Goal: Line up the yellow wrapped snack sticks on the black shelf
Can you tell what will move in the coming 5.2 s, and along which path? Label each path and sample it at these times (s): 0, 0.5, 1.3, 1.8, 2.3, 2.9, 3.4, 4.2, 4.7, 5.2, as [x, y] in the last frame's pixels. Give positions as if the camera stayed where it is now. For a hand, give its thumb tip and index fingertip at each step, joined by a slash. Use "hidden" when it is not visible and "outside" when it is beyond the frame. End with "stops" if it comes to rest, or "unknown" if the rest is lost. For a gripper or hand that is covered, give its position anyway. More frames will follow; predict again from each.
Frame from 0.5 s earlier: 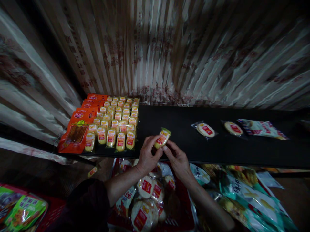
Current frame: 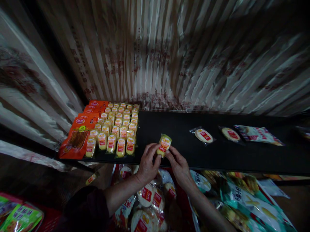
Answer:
yellow wrapped snack with red label: [164, 146] [158, 130] [147, 111] [144, 109] [143, 109] [143, 108] [142, 111] stops
bunch of yellow wrapped snacks: hidden hidden hidden hidden hidden hidden hidden hidden outside [178, 197]
left hand: [159, 156]/[162, 145] [155, 137]/[157, 130] [150, 115]/[148, 111] [148, 114]/[149, 113] [148, 113]/[149, 113] [148, 112]/[149, 112] [150, 116]/[151, 116] [164, 213]/[168, 203] outside/[210, 213] [177, 211]/[182, 201]
right hand: [166, 151]/[164, 144] [159, 134]/[158, 129] [150, 114]/[149, 112] [146, 114]/[146, 111] [145, 113]/[143, 110] [146, 112]/[143, 108] [149, 117]/[146, 114] [170, 201]/[163, 195] unknown

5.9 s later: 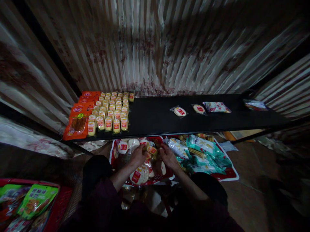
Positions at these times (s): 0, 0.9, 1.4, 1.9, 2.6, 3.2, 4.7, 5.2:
yellow wrapped snack with red label: hidden hidden hidden hidden hidden hidden [147, 148] [147, 137]
left hand: [146, 154]/[145, 146] [150, 154]/[151, 149] [146, 152]/[149, 146] [148, 153]/[151, 146] [146, 146]/[148, 141] [141, 141]/[143, 140] [147, 154]/[147, 149] [149, 143]/[148, 139]
right hand: [160, 149]/[159, 145] [171, 156]/[171, 154] [158, 153]/[156, 149] [177, 167]/[176, 167] [148, 150]/[147, 142] [142, 154]/[142, 145] unknown

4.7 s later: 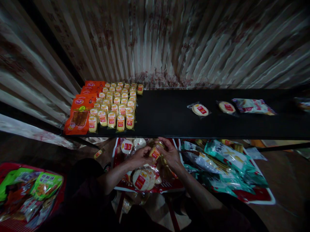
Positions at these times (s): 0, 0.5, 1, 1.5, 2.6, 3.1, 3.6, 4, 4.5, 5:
yellow wrapped snack with red label: [155, 153] [157, 140] [157, 137] [156, 135] [156, 135] [157, 128] [152, 114] [151, 113] [150, 110] [149, 106]
left hand: [156, 160]/[156, 154] [160, 148]/[158, 142] [156, 143]/[156, 139] [154, 141]/[151, 138] [153, 141]/[153, 140] [158, 138]/[157, 132] [155, 123]/[156, 119] [152, 119]/[152, 115] [150, 115]/[150, 111] [147, 112]/[148, 107]

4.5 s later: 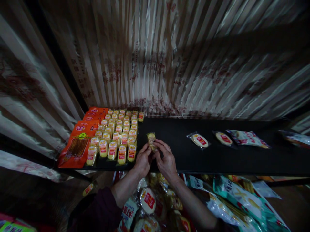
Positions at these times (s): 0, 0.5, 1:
right hand: [157, 150]/[153, 144] [154, 145]/[153, 140] [152, 142]/[151, 139]

